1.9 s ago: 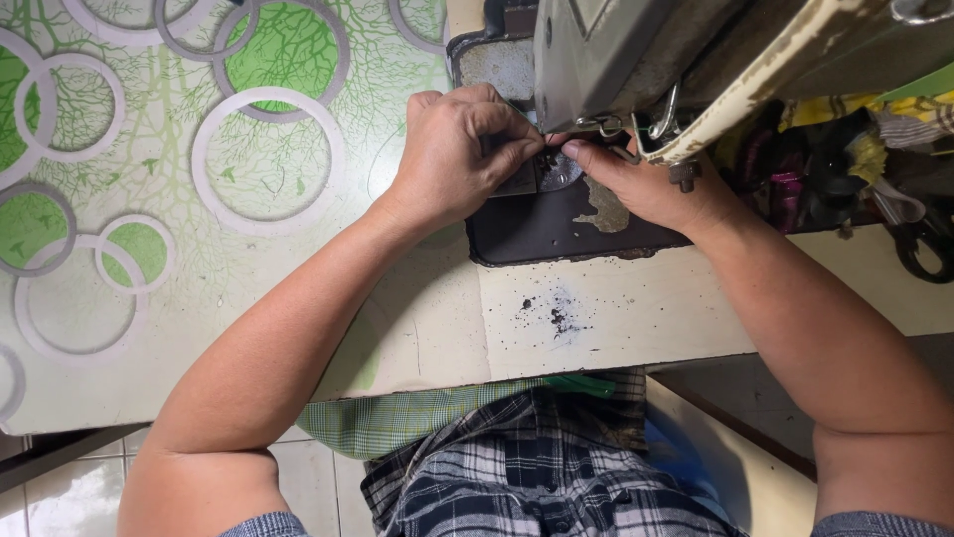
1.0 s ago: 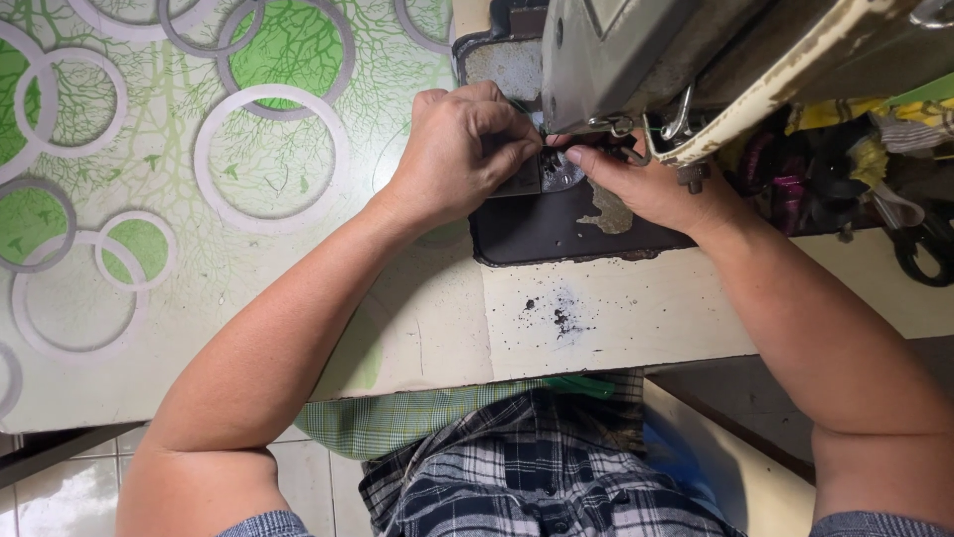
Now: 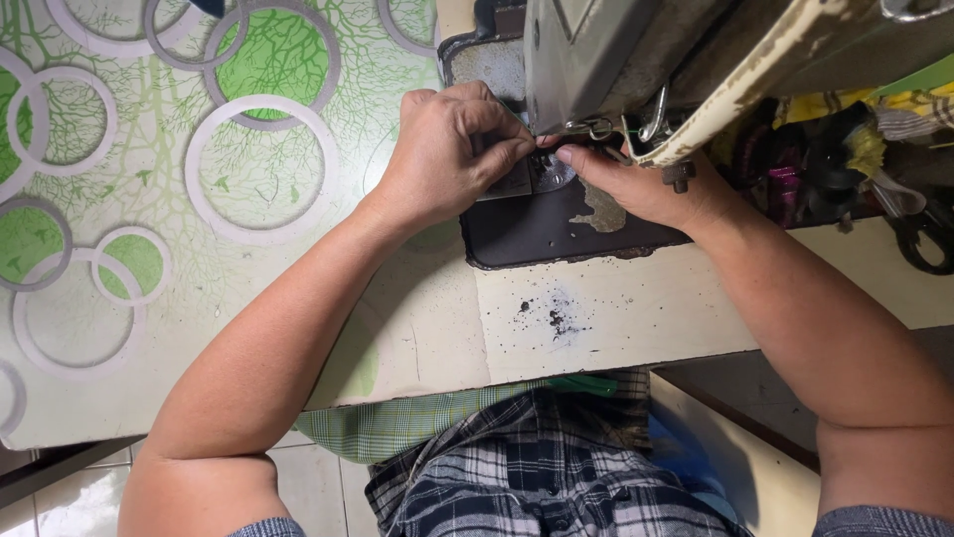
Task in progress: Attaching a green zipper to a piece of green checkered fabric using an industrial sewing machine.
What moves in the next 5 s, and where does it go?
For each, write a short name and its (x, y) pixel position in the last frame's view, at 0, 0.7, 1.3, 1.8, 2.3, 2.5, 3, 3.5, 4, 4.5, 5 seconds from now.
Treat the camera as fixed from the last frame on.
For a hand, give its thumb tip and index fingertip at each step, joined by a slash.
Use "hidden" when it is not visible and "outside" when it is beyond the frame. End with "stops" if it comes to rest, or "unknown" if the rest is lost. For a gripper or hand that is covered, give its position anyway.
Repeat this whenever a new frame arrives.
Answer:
green zipper: (584, 383) (584, 383) (584, 383) (584, 383) (584, 383) (584, 383) (584, 383) (584, 383) (584, 383) (545, 381) (644, 524)
green checkered fabric: (391, 424) (391, 424) (391, 424) (391, 424) (391, 424) (391, 424) (391, 424) (391, 424) (391, 424) (391, 424) (422, 402)
left hand: (530, 142)/(529, 141) (534, 139)/(526, 142) (534, 144)/(527, 145) (536, 145)/(527, 145) (518, 149)/(516, 152) (477, 166)/(471, 182) (492, 238)/(507, 161) (457, 501)/(476, 448) (463, 472)/(467, 453) (564, 410)/(581, 398) (594, 534)/(593, 509)
right hand: (561, 146)/(544, 132) (561, 148)/(552, 118) (547, 145)/(543, 139) (550, 146)/(581, 158) (642, 108)/(663, 117) (756, 100)/(761, 140) outside (859, 414)/(833, 393) (559, 345)/(555, 333) (619, 340)/(606, 324) (628, 319)/(649, 288)

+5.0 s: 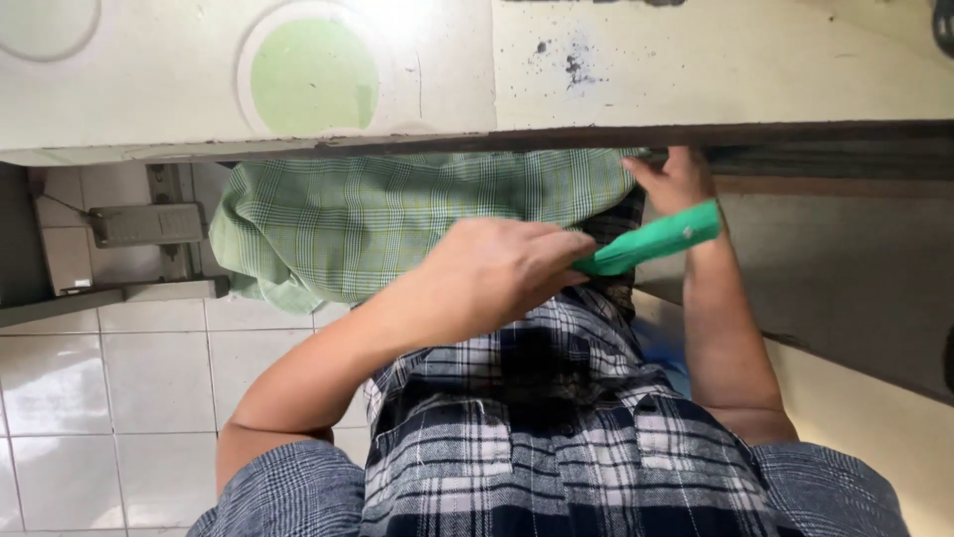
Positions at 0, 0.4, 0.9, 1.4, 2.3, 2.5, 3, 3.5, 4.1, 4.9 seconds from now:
green zipper: (634, 248) (592, 11) outside stops
green checkered fabric: (410, 206) (441, 217) (439, 244) (401, 237) (336, 202) (336, 223) (524, 240) (541, 250) (527, 286) (536, 296)
left hand: (581, 267)/(582, 249) outside (645, 171)/(647, 149) (506, 325)/(527, 305) (183, 126)/(181, 193) (221, 199)/(182, 250) (518, 43)/(536, 30) (558, 108)/(592, 69) (585, 132)/(616, 82) (621, 80)/(611, 74)
right hand: (626, 163)/(651, 136) (611, 173)/(632, 152) (598, 195)/(601, 173) (567, 337)/(558, 330) (473, 225)/(477, 168) (443, 228)/(422, 201) (708, 239)/(710, 199) (669, 164)/(693, 114) (634, 101)/(653, 75) (644, 67)/(657, 47)

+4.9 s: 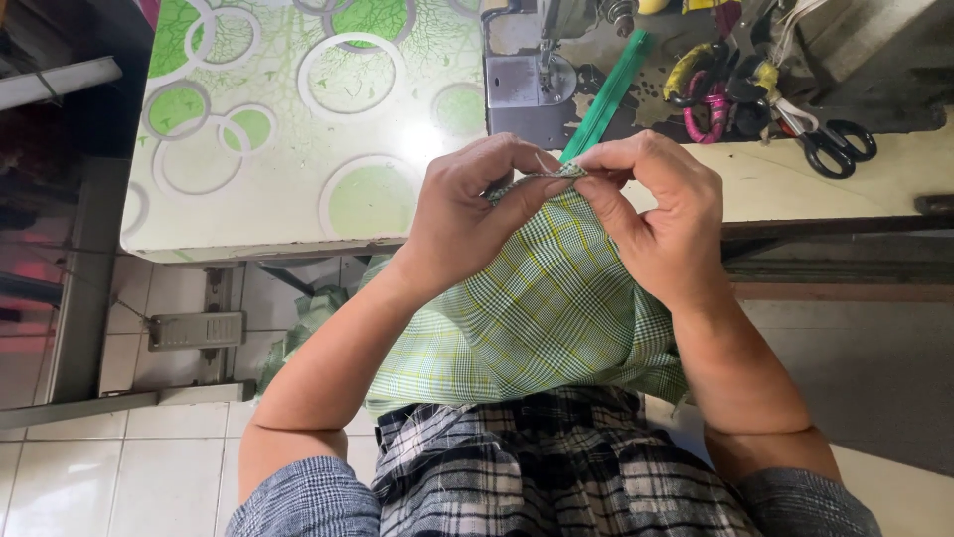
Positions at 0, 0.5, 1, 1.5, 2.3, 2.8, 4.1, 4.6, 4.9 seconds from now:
green zipper: (610, 95) (610, 95) (610, 95) (610, 95) (610, 95) (610, 95) (557, 76) (494, 88) (460, 79)
green checkered fabric: (522, 313) (520, 289) (505, 274) (514, 269) (480, 267) (479, 277) (477, 267) (462, 276) (460, 275)
left hand: (560, 179)/(555, 176) (545, 144)/(536, 144) (494, 119)/(482, 110) (469, 117)/(445, 110) (485, 78)/(449, 97) (517, 102)/(510, 96) (496, 115)/(488, 108) (509, 124)/(498, 121) (509, 131)/(494, 106)
right hand: (574, 172)/(581, 163) (572, 199)/(584, 192) (589, 279)/(592, 233) (605, 281)/(620, 261) (579, 294)/(592, 291) (559, 294)/(564, 291) (579, 107)/(578, 78) (543, 140)/(539, 119) (543, 146)/(533, 122)

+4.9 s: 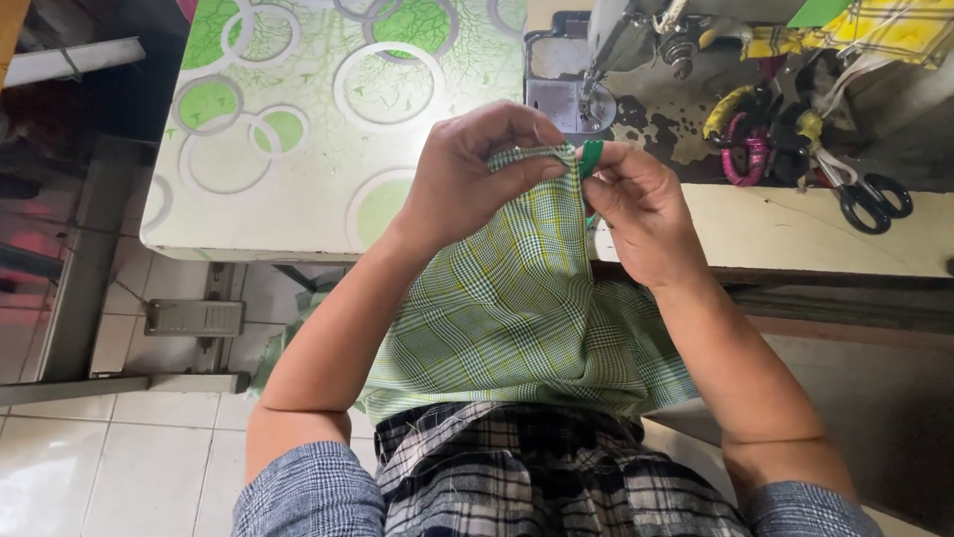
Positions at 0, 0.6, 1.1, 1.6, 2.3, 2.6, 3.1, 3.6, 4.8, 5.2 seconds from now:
green zipper: (592, 161) (589, 166) (627, 156) (607, 153) (606, 154) (608, 138) (610, 136) (609, 126) (602, 112) (605, 105)
green checkered fabric: (499, 310) (498, 306) (509, 279) (516, 285) (521, 279) (526, 275) (530, 281) (531, 270) (528, 255) (530, 248)
left hand: (563, 170)/(551, 144) (566, 159)/(557, 148) (590, 137)/(592, 136) (585, 141)/(580, 137) (581, 140)/(572, 128) (597, 134)/(584, 131) (599, 179)/(578, 161) (596, 161)/(575, 147) (589, 140)/(575, 125) (591, 140)/(584, 114)
right hand: (589, 184)/(581, 158) (588, 202)/(581, 161) (561, 338)/(550, 328) (655, 219)/(650, 199) (597, 131)/(599, 132) (602, 136)/(599, 135) (587, 137)/(597, 125) (627, 133)/(593, 122) (611, 128)/(611, 116) (601, 130)/(606, 119)

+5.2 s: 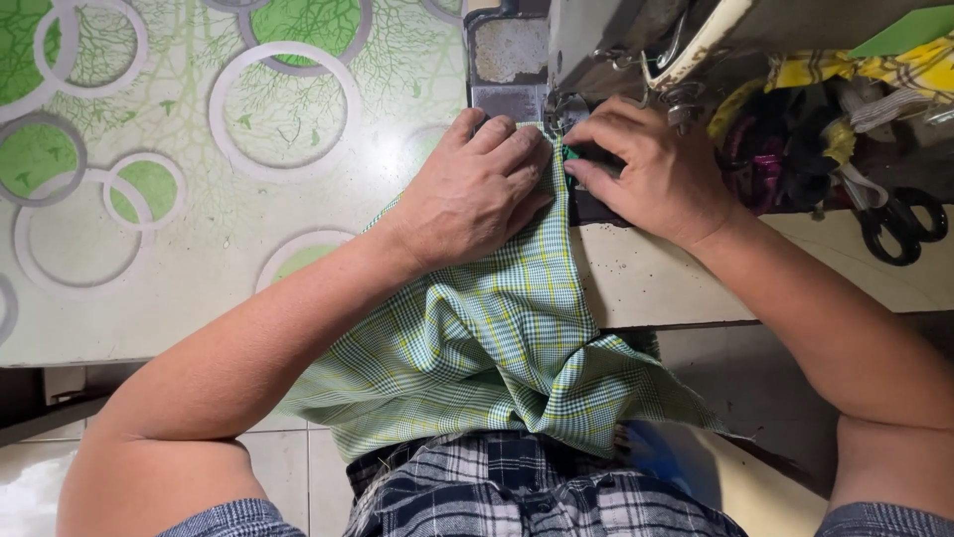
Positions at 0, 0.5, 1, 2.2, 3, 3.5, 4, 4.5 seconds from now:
green zipper: (569, 167) (571, 158) (569, 171) (576, 194) (574, 199) stops
green checkered fabric: (484, 340) (481, 328) (481, 328) (492, 332) (485, 320) (482, 316) stops
left hand: (555, 191)/(545, 155) (558, 198)/(544, 159) (556, 212)/(543, 169) (567, 244)/(556, 177) (555, 229)/(557, 172) (554, 222)/(559, 166) (554, 224)/(554, 166) (554, 211)/(539, 190)
right hand: (568, 159)/(574, 146) (571, 160)/(578, 151) (569, 166)/(575, 154) (572, 178)/(580, 169) (574, 173)/(574, 154) (577, 169)/(574, 149) (576, 170)/(568, 149) (592, 151)/(585, 132)

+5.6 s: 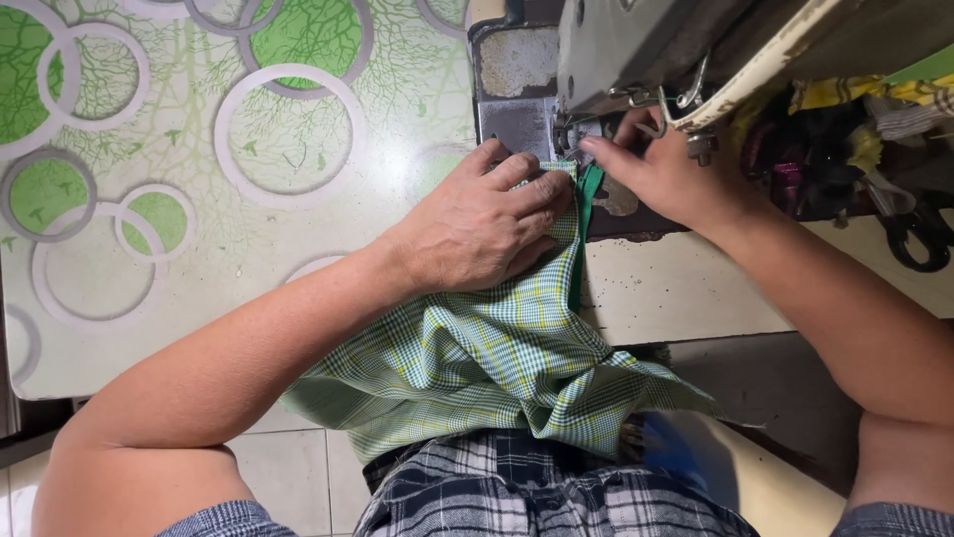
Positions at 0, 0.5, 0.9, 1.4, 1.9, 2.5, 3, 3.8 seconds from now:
left hand: (562, 236)/(545, 214) (559, 233)/(548, 210) (562, 235)/(549, 207) (562, 225)/(564, 185) (562, 212)/(557, 181) (560, 212)/(560, 177) (557, 201)/(557, 168) (557, 202)/(557, 167)
right hand: (589, 144)/(619, 142) (586, 159)/(571, 153) (625, 159)/(578, 139) (613, 181)/(574, 164) (612, 161)/(575, 161) (598, 163)/(581, 154) (592, 162)/(579, 139) (597, 164)/(575, 144)

